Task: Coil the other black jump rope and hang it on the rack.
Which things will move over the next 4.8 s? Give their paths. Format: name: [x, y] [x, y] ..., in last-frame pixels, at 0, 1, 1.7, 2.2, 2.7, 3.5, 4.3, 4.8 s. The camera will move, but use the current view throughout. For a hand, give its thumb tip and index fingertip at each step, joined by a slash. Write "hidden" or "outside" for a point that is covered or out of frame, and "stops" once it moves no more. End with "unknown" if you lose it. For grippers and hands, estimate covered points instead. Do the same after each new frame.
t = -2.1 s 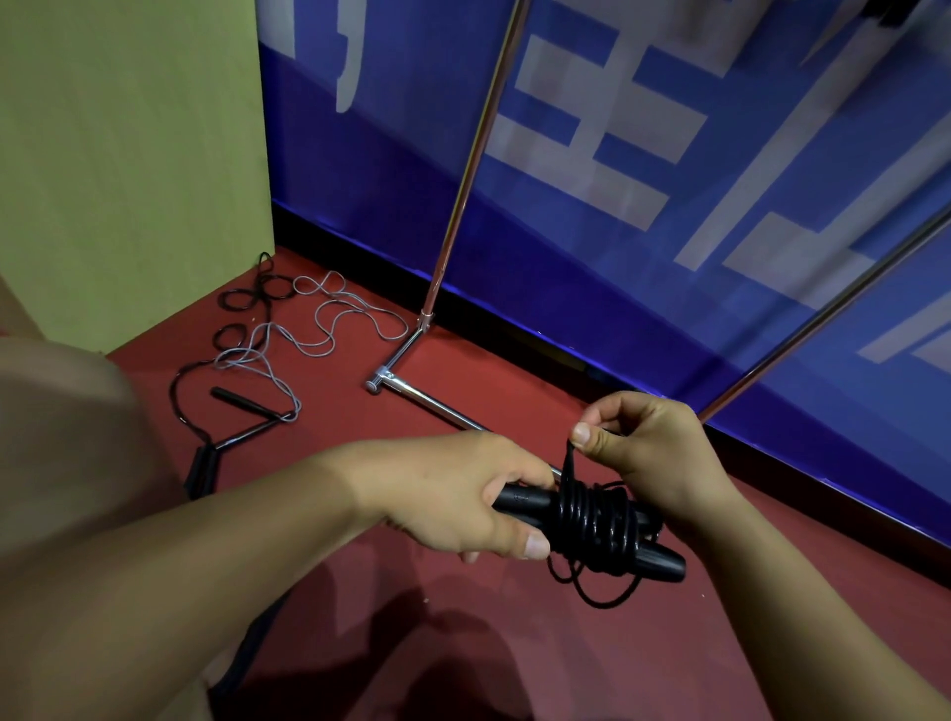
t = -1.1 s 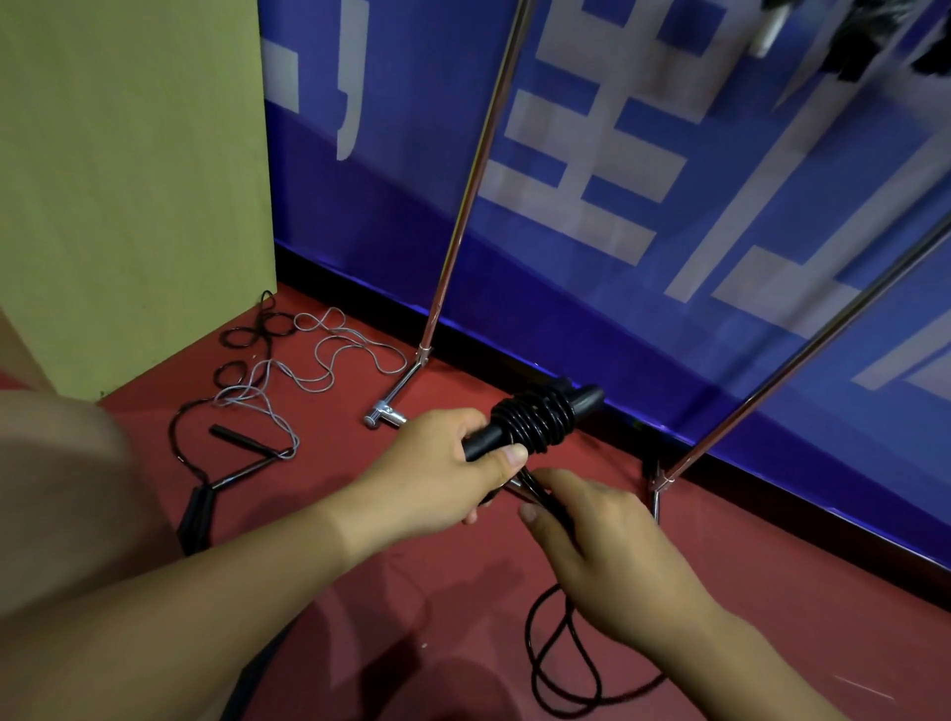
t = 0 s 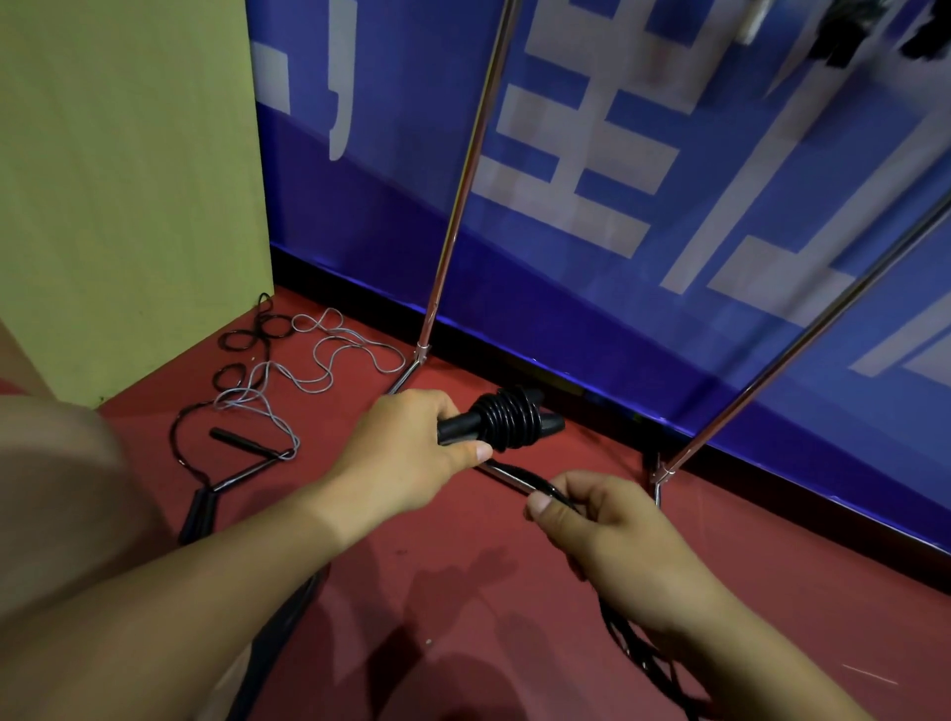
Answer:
black jump rope: [505, 421] [550, 556] [604, 504] [544, 426] [499, 367] [437, 337] [479, 362] [524, 388]
left hand: [487, 445]/[454, 441] [514, 555]/[481, 541] [544, 500]/[533, 515] [508, 426]/[489, 458] [462, 379]/[470, 397] [410, 348]/[420, 367] [448, 374]/[453, 390] [489, 396]/[494, 415]
right hand: [528, 495]/[540, 527] [533, 493]/[558, 501] [565, 481]/[533, 468] [522, 483]/[499, 491] [520, 484]/[506, 484] [632, 476]/[634, 485] [642, 417]/[612, 428] [531, 479]/[522, 448]

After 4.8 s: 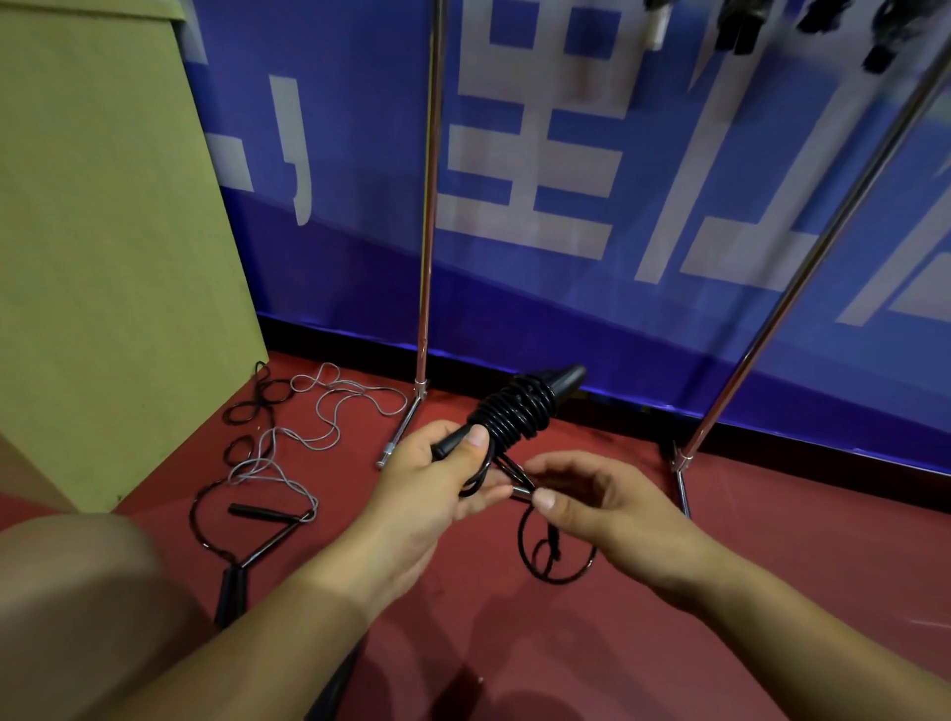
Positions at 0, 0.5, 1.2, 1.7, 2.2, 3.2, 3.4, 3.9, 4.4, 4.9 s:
black jump rope: [513, 412] [522, 427] [489, 432] [548, 539] [584, 572] [563, 438] [519, 416] [377, 368] stops
left hand: [481, 426]/[491, 443] [489, 447]/[489, 458] [459, 447]/[450, 455] [515, 536]/[504, 532] [542, 560]/[528, 566] [518, 453]/[543, 474] [484, 433]/[502, 450] [350, 382]/[380, 398] [342, 381]/[373, 404] [350, 380]/[377, 399]
right hand: [535, 500]/[523, 470] [520, 512]/[522, 521] [563, 564]/[560, 559] [566, 481]/[575, 473] [567, 482]/[588, 485] [556, 477]/[554, 492] [552, 482]/[535, 504] [593, 473]/[582, 500] [617, 440]/[613, 464] [618, 448]/[605, 457]

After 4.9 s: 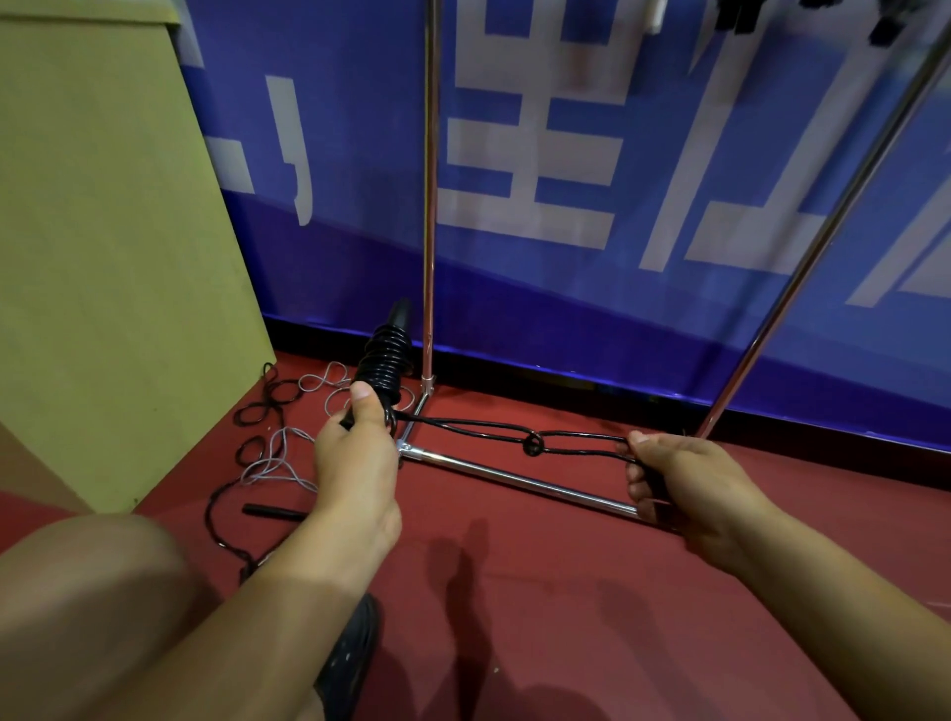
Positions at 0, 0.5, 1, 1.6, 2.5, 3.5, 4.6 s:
black jump rope: [382, 364] [447, 369] [419, 376] [435, 377] [414, 376] [436, 413] [595, 576]
left hand: [357, 378]/[384, 396] [418, 386]/[449, 396] [398, 387]/[429, 399] [407, 393]/[434, 408] [389, 390]/[414, 407] [411, 425]/[421, 440] [550, 553]/[537, 566]
right hand: [626, 438]/[614, 448] [537, 499]/[535, 476] [558, 471]/[555, 481] [538, 457]/[557, 516] [594, 420]/[618, 454] [641, 409]/[683, 356] [579, 362]/[564, 342]

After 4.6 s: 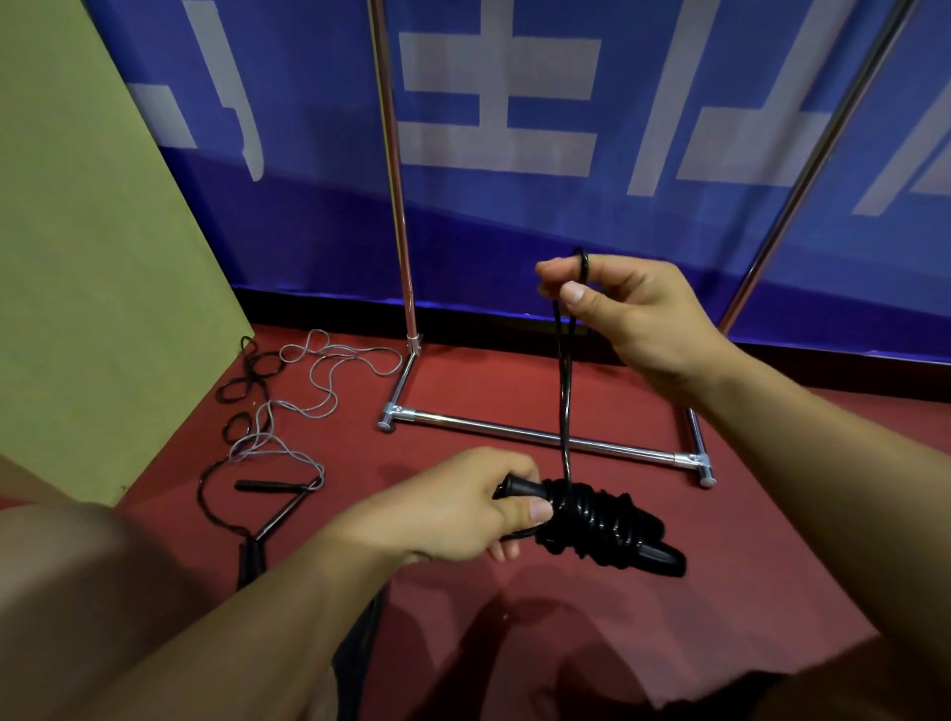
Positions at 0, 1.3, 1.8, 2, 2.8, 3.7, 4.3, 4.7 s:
black jump rope: [594, 523] [655, 456] [506, 355] [502, 345] [427, 321] [447, 340] [516, 423] [565, 451]
left hand: [544, 504]/[531, 518] [580, 454]/[582, 477] [464, 361]/[473, 399] [459, 357]/[474, 387] [395, 336]/[416, 362] [413, 344]/[414, 391] [499, 422]/[479, 435] [535, 446]/[509, 464]
right hand: [563, 293]/[545, 271] [570, 384]/[568, 411] [525, 468]/[546, 516] [522, 456]/[530, 500] [527, 450]/[564, 484] [567, 474]/[534, 459] [543, 384]/[541, 390] [574, 346]/[575, 356]

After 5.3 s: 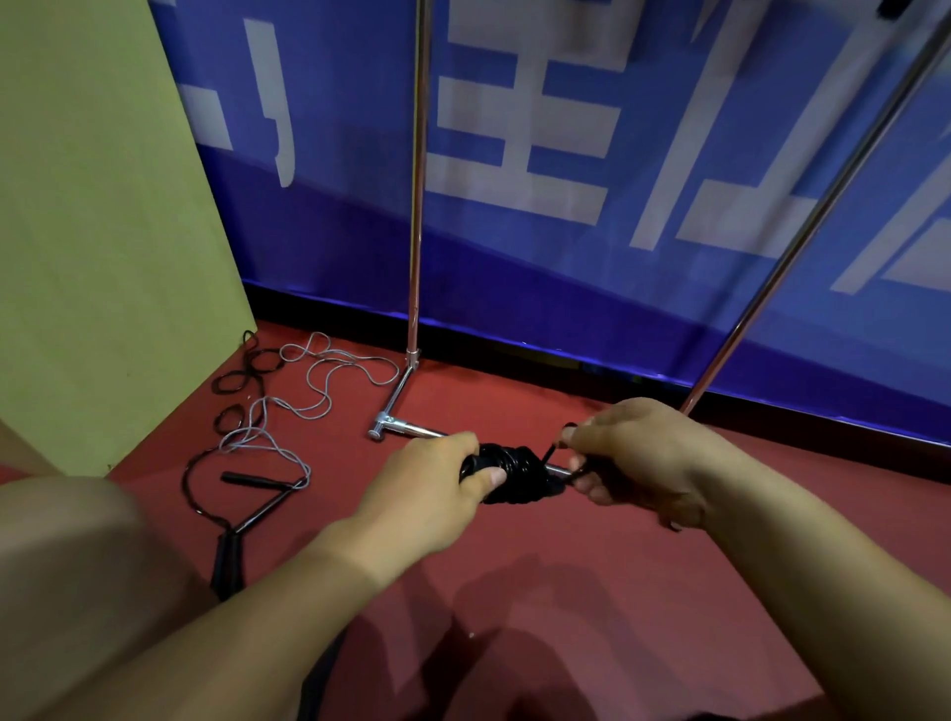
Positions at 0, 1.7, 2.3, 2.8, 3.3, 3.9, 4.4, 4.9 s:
black jump rope: [513, 474] [600, 536] [639, 521] [560, 394] [533, 410] [531, 416] [517, 420] [532, 448]
left hand: [499, 461]/[474, 469] [557, 507]/[522, 532] [574, 491]/[564, 507] [506, 387]/[508, 426] [484, 397]/[507, 370] [484, 412]/[523, 366] [491, 355]/[552, 397] [525, 405]/[546, 417]
right hand: [560, 434]/[564, 459] [577, 405]/[573, 405] [551, 434]/[542, 428] [510, 449]/[503, 445] [483, 457]/[475, 464] [474, 476]/[476, 482] [485, 468]/[481, 483] [561, 464]/[547, 470]

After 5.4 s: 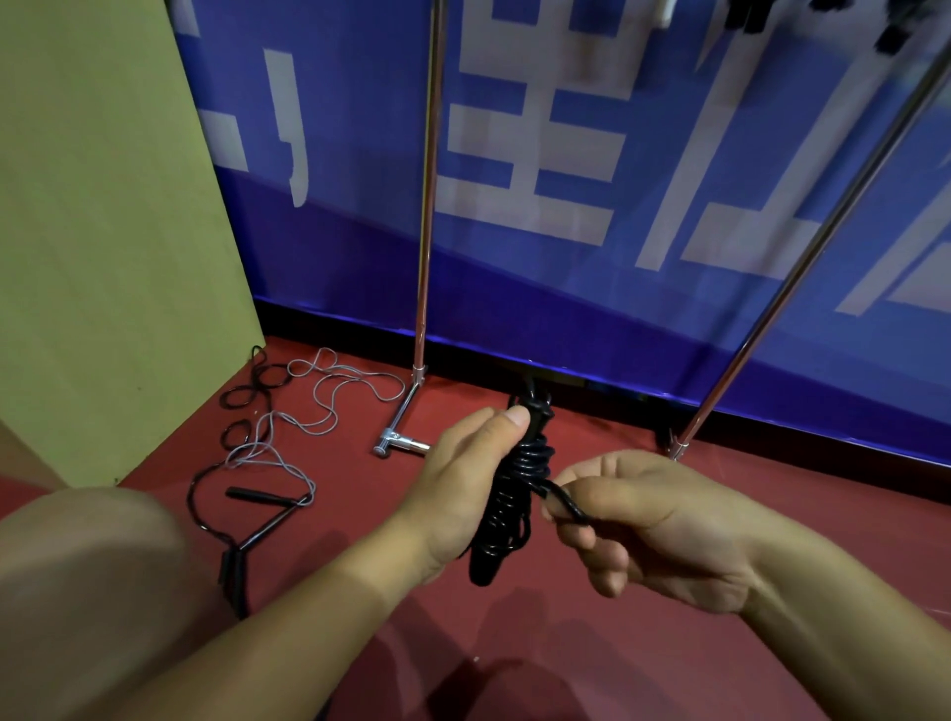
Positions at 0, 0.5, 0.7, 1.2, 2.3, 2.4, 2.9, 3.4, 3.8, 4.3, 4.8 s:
black jump rope: [513, 491] [514, 522] [523, 539] [519, 533] [511, 537] [513, 535] [502, 519] [518, 538] [518, 538] [511, 550] [516, 535]
left hand: [529, 411]/[526, 458] [553, 415]/[556, 503] [576, 458]/[586, 527] [561, 474]/[555, 507] [570, 448]/[575, 504] [544, 422]/[577, 506] [530, 409]/[537, 487] [563, 472]/[562, 503] [560, 463]/[582, 502] [559, 473]/[583, 531] [565, 466]/[584, 483]
right hand: [538, 518]/[553, 530] [585, 491]/[617, 518] [586, 486]/[585, 503] [580, 445]/[579, 441] [569, 455]/[561, 450] [568, 448]/[561, 446] [597, 422]/[595, 432] [584, 442]/[575, 444] [580, 433]/[550, 436] [565, 438]/[578, 424] [579, 417]/[570, 455]

